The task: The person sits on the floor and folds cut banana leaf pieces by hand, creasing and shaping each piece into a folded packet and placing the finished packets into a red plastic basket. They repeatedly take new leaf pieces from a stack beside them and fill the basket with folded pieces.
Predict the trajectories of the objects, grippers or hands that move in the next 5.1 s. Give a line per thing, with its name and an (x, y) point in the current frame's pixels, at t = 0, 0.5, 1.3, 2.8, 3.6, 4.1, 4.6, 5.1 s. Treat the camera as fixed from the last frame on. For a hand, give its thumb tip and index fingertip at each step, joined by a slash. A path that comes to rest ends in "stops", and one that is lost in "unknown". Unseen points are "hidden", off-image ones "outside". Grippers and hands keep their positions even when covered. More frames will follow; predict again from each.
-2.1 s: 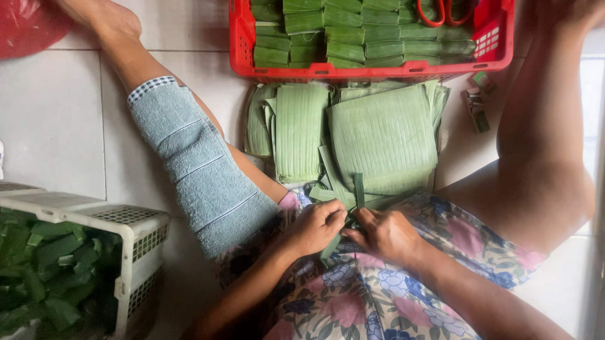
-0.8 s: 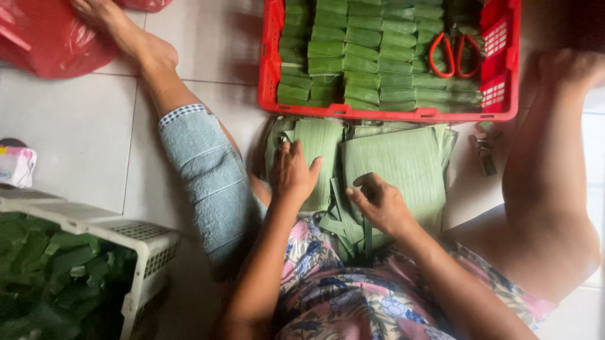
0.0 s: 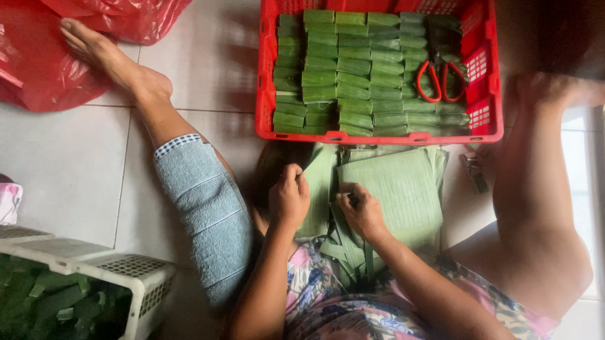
small green stapler: (351, 198) (340, 191) (357, 199) hidden hidden hidden hidden hidden
narrow banana leaf piece: (318, 189) (311, 188) (319, 192) (323, 192) (342, 189) (341, 198) (347, 205) (367, 201)
small leaf-wrapped roll: (319, 93) (319, 93) (319, 93) (324, 106) hidden hidden hidden hidden
left hand: (302, 176)/(299, 171) (291, 175)/(286, 175) (304, 184)/(308, 174) (317, 177)/(331, 178) (330, 187)/(346, 186) (335, 196)/(343, 195) (346, 204)/(353, 196) (354, 206)/(354, 198)
right hand: (340, 195)/(342, 187) (326, 188)/(328, 181) (334, 200)/(341, 198) (322, 120)/(321, 103) (360, 200)/(368, 194) (358, 222)/(352, 205) (364, 208)/(365, 199) (377, 214)/(378, 193)

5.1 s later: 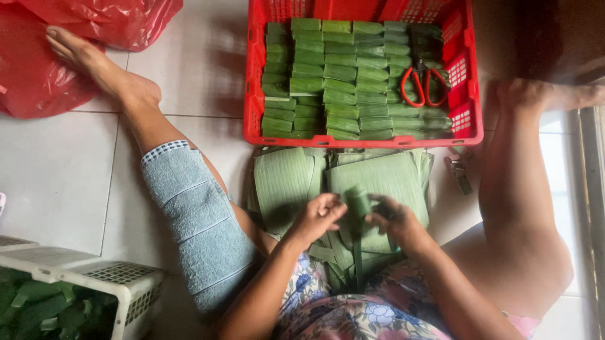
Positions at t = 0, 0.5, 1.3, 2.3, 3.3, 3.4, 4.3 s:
small green stapler: hidden (401, 196) (377, 202) hidden (375, 230) (377, 237) hidden
narrow banana leaf piece: (356, 206) (385, 184) (359, 197) hidden hidden hidden hidden
wide banana leaf sheet: (378, 184) (378, 197) (385, 194) (372, 215) (367, 231) (365, 242) (355, 305)
left hand: (344, 210)/(344, 203) (331, 174)/(329, 167) (330, 189)/(325, 191) (362, 212)/(359, 198) (349, 221)/(348, 206) (349, 228)/(346, 211) (344, 253)/(346, 247)
right hand: (367, 218)/(368, 197) (384, 187)/(390, 179) (361, 203)/(367, 186) (363, 215)/(358, 203) (362, 232)/(366, 212) (362, 239)/(363, 221) (365, 245)/(361, 246)

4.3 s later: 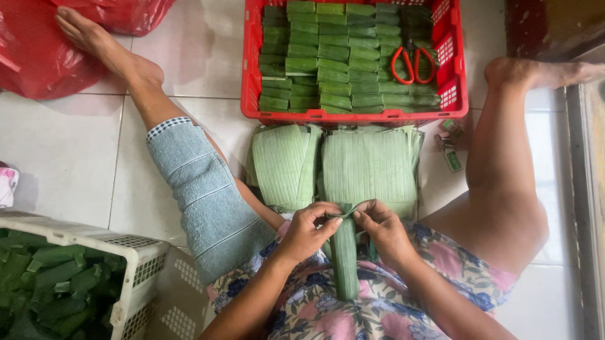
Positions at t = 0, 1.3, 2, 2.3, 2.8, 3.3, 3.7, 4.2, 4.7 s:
small green stapler: hidden hidden (354, 243) (355, 247) (351, 248) (381, 228) (383, 238) hidden hidden
wide banana leaf sheet: (344, 253) (346, 259) (323, 256) (320, 269) (317, 267) (337, 215) (353, 251) (344, 270) (344, 273)
left hand: (338, 219)/(340, 215) (351, 226)/(345, 226) (336, 216)/(340, 225) (343, 234)/(338, 234) (341, 230)/(339, 233) (310, 206)/(336, 194) (354, 244)/(350, 219) (337, 249)/(342, 243) (337, 246)/(335, 239)
right hand: (357, 214)/(354, 216) (360, 226)/(363, 218) (353, 249)/(357, 228) (347, 265)/(352, 231) (343, 255)/(351, 237) (366, 232)/(367, 210) (369, 242)/(370, 231) (357, 239)/(354, 237) (346, 252)/(348, 242)

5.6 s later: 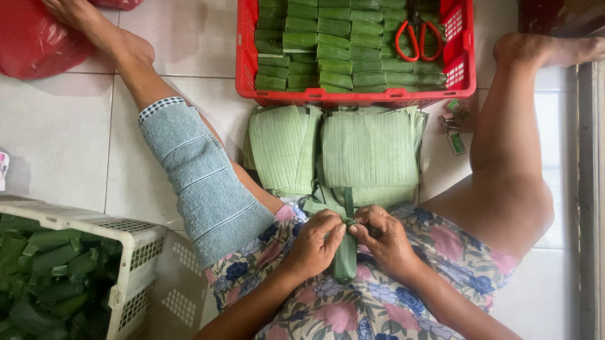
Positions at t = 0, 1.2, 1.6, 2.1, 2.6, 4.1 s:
small green stapler: hidden (349, 237) (346, 233) (354, 191) (338, 178) (342, 152)
wide banana leaf sheet: (345, 253) (323, 255) (316, 242) hidden hidden hidden
narrow banana leaf piece: (279, 147) (279, 147) (279, 147) (279, 147) (280, 145) (316, 156)
left hand: (343, 224)/(342, 224) (338, 224)/(335, 223) (325, 212)/(322, 215) (97, 235)/(85, 230) (267, 141)/(243, 127) (314, 152)/(321, 157)
right hand: (353, 228)/(354, 224) (341, 249)/(351, 228) (337, 243)/(341, 218) (348, 195)/(347, 171) (324, 176)/(327, 173) (331, 150)/(328, 137)

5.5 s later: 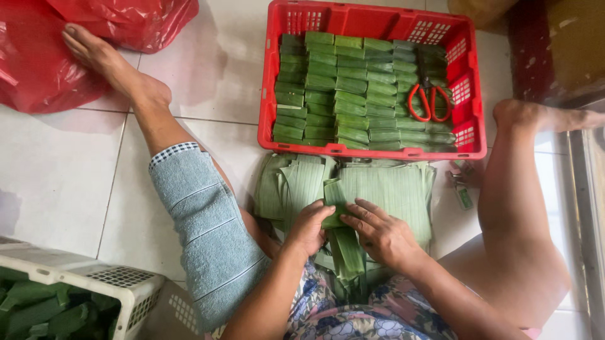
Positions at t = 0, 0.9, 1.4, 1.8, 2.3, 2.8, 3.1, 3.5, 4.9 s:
small green stapler: hidden hidden hidden (395, 205) (390, 206) (389, 206) (386, 206) (381, 211) hidden
narrow banana leaf piece: (342, 231) (347, 217) (347, 224) (374, 198) (372, 200) (370, 200) (367, 202) (363, 208) hidden
wide banana leaf sheet: (386, 196) (386, 196) (386, 196) (386, 196) (377, 203) (378, 203) (377, 204) (371, 204) (359, 201)
left hand: (331, 207)/(333, 206) (333, 212)/(339, 205) (352, 229)/(347, 227) (338, 206)/(333, 206) (338, 203)/(331, 195) (336, 203)/(333, 194) (342, 201)/(338, 195) (344, 205)/(339, 207) (348, 209)/(341, 192)
right hand: (361, 233)/(346, 217) (352, 241)/(349, 227) (359, 234)/(359, 216) (377, 200)/(381, 192) (372, 197)/(375, 192) (371, 198)/(375, 192) (369, 200)/(373, 194) (367, 208)/(376, 199) (363, 208)/(359, 210)

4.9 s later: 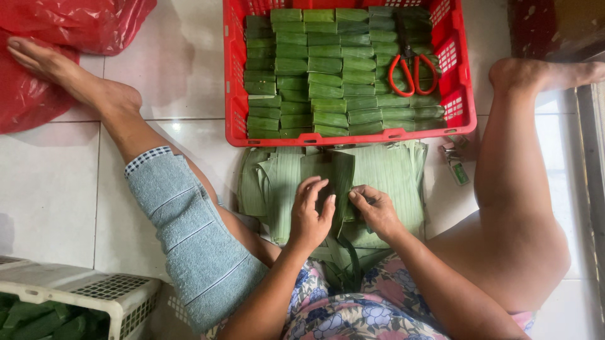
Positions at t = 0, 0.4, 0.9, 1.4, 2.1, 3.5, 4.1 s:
small green stapler: hidden hidden hidden (353, 221) (366, 207) hidden hidden
wide banana leaf sheet: (342, 189) (340, 187) (343, 190) (334, 199) (334, 214) (351, 287) (347, 307)
left hand: (332, 198)/(324, 181) (348, 213)/(328, 179) (341, 209)/(331, 181) (305, 189)/(328, 188) (338, 211)/(337, 203) (341, 235)/(343, 231) (337, 251)/(336, 244)
right hand: (351, 194)/(348, 195) (351, 195)/(347, 196) (349, 193)/(349, 194) (340, 222)/(337, 219) (354, 206)/(349, 199) (351, 236)/(352, 236) (358, 255)/(355, 242)

